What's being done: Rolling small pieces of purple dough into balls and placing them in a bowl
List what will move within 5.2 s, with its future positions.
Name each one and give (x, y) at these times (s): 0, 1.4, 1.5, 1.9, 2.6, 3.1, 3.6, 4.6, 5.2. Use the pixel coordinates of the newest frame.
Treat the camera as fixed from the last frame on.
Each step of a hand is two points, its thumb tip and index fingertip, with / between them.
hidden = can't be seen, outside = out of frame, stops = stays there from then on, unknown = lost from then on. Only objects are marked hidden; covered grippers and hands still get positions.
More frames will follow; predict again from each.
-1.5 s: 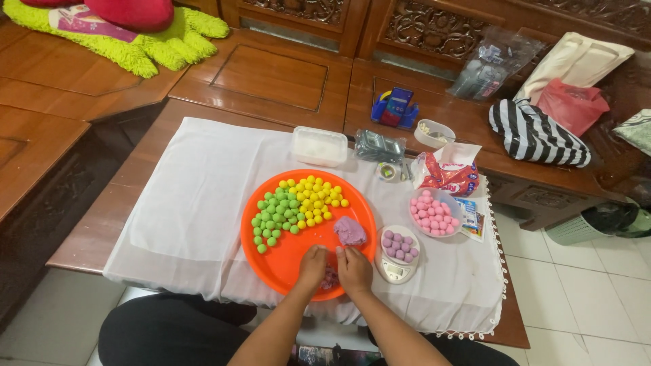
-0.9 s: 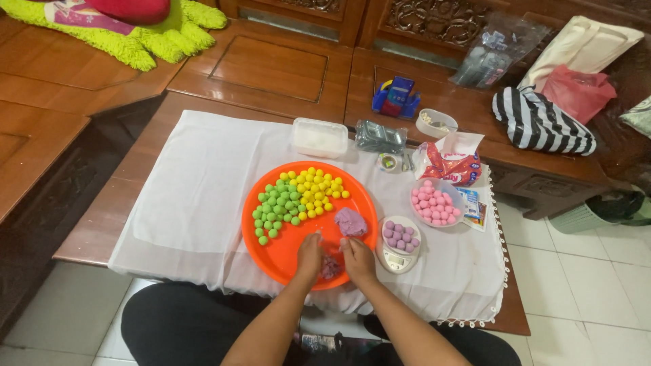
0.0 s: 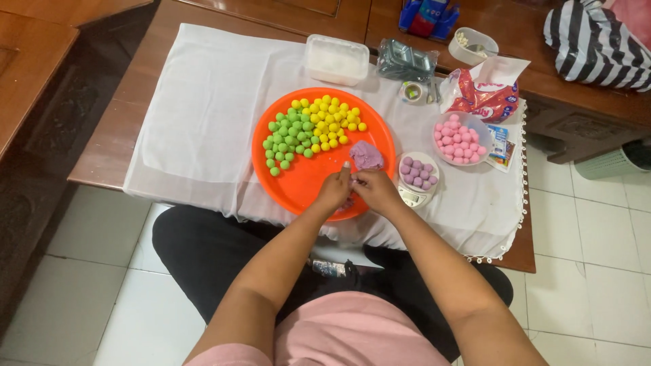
small purple dough piece: hidden hidden hidden (331, 186) (334, 168) (339, 180) (338, 171) hidden hidden
left hand: (346, 164)/(353, 185) (311, 162)/(319, 183) (317, 163)/(322, 177) (327, 176)/(328, 167) (328, 152)/(332, 167) (336, 173)/(334, 158) (332, 154)/(344, 162) (320, 158)/(328, 178) (300, 159)/(309, 177)
right hand: (352, 186)/(349, 180) (337, 194)/(334, 189) (344, 207)/(342, 201) (345, 194)/(345, 187) (350, 178)/(353, 180) (351, 182)/(352, 183) (357, 171)/(356, 167) (354, 186)/(354, 181) (336, 200)/(334, 189)

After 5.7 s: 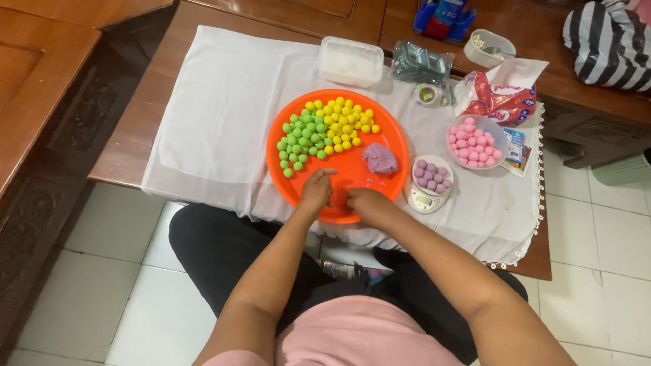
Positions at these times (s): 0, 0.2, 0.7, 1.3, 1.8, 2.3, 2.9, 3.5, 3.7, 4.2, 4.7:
small purple dough piece: hidden hidden (353, 174) (361, 173) (365, 169) (349, 185) (355, 181) (359, 170) stops
left hand: (327, 178)/(335, 173) (346, 173)/(347, 166) (348, 152)/(357, 168) (356, 166)/(359, 172) (357, 161)/(357, 170) (346, 173)/(345, 184) (353, 178)/(355, 183) (352, 160)/(357, 174) (355, 159)/(362, 172) (350, 155)/(356, 170) (349, 155)/(358, 172)
right hand: (351, 222)/(351, 207) (361, 192)/(364, 193) (371, 179)/(369, 174) (361, 177)/(360, 167) (366, 174)/(365, 166) (363, 186)/(360, 184) (355, 184)/(355, 177) (358, 172)/(359, 161) (360, 166)/(360, 161) (354, 170)/(355, 156) (356, 171)/(358, 156)

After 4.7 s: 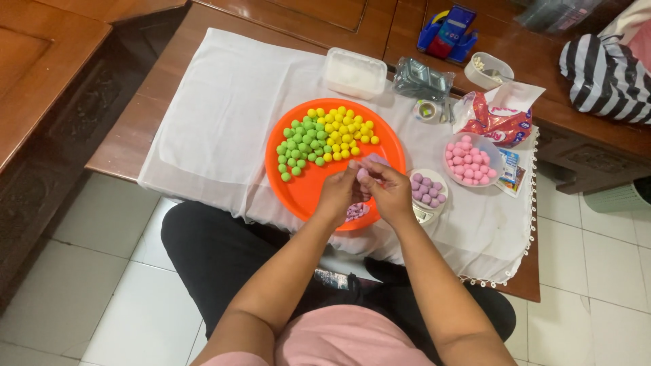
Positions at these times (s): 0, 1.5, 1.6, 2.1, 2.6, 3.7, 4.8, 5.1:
small purple dough piece: (362, 175) (360, 172) (361, 170) (361, 174) (361, 175) (359, 175) (455, 185) (450, 187)
left hand: (353, 162)/(361, 179) (359, 165)/(360, 175) (358, 164)/(360, 174) (353, 164)/(359, 176) (354, 160)/(362, 176) (354, 164)/(359, 178) (368, 212)/(362, 200) (366, 207)/(357, 202)
right hand: (359, 178)/(363, 163) (362, 174)/(364, 163) (362, 175)/(364, 164) (358, 178)/(361, 165) (361, 178)/(364, 164) (360, 178)/(361, 166) (454, 186)/(459, 178) (450, 188)/(452, 182)

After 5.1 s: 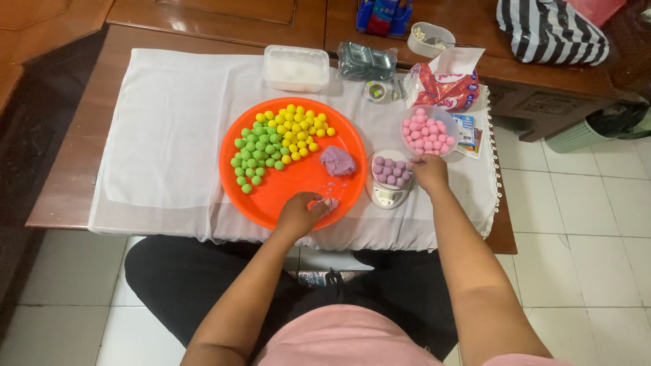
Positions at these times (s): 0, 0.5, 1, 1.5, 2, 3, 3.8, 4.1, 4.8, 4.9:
small purple dough piece: hidden hidden hidden hidden hidden (309, 190) (322, 197) stops
left hand: (328, 205)/(319, 201) (321, 201)/(317, 198) (313, 193)/(309, 195) (313, 181)/(314, 198) (303, 180)/(309, 200) (303, 173)/(312, 186) (317, 192)/(319, 194) (319, 182)/(319, 199) (309, 178)/(315, 197) (316, 182)/(322, 193)
right hand: (410, 167)/(411, 161) (416, 164)/(412, 163) (416, 160)/(400, 158) (342, 195)/(338, 188) (328, 212)/(324, 206) (313, 188)/(309, 186) (327, 192)/(334, 196) (330, 193)/(334, 196) (329, 193)/(333, 197) (332, 190)/(333, 187)

